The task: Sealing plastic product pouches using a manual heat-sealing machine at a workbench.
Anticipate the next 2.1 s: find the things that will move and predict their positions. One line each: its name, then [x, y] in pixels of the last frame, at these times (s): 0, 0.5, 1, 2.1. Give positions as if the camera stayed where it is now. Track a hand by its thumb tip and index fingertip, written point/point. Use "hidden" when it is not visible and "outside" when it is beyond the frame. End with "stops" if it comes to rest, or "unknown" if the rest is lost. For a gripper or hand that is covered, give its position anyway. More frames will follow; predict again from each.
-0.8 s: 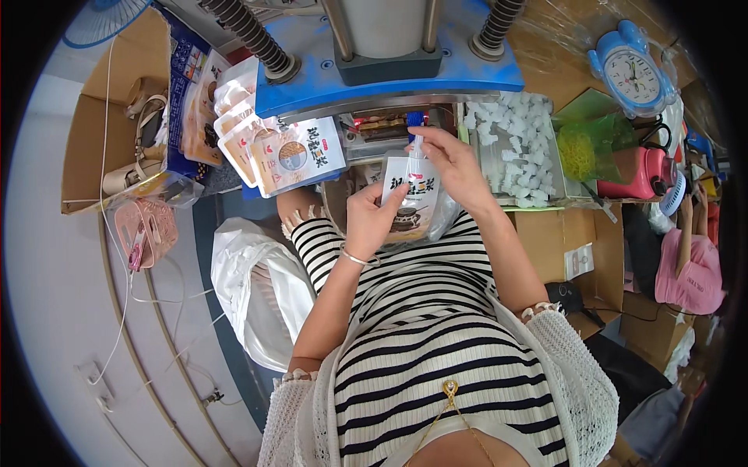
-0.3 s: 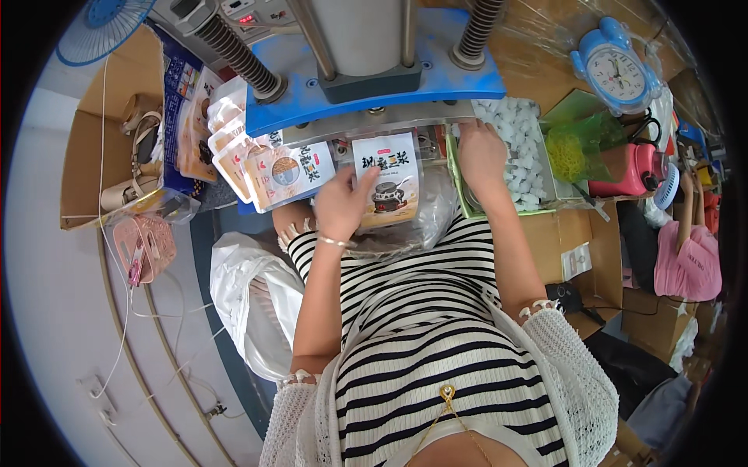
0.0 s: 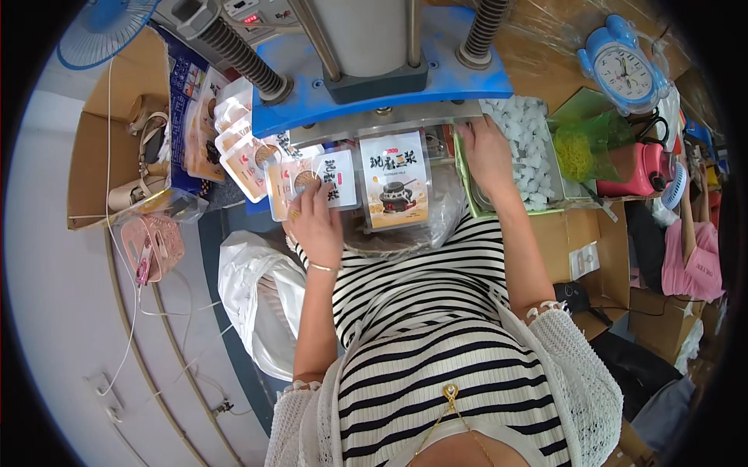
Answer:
printed white plastic pouch: [312, 182] [393, 201] [393, 184] [378, 167]
printed white plastic pouch: [256, 162] [256, 162] [256, 162] [398, 202]
small white plastic spout: hidden [427, 154] [384, 132] [391, 150]
left hand: [336, 191]/[324, 179] [388, 203]/[382, 206] [384, 169]/[387, 174] [396, 204]/[388, 203]
right hand: [469, 126]/[470, 123] [435, 157]/[431, 144] [453, 139]/[452, 127] [420, 166]/[408, 162]

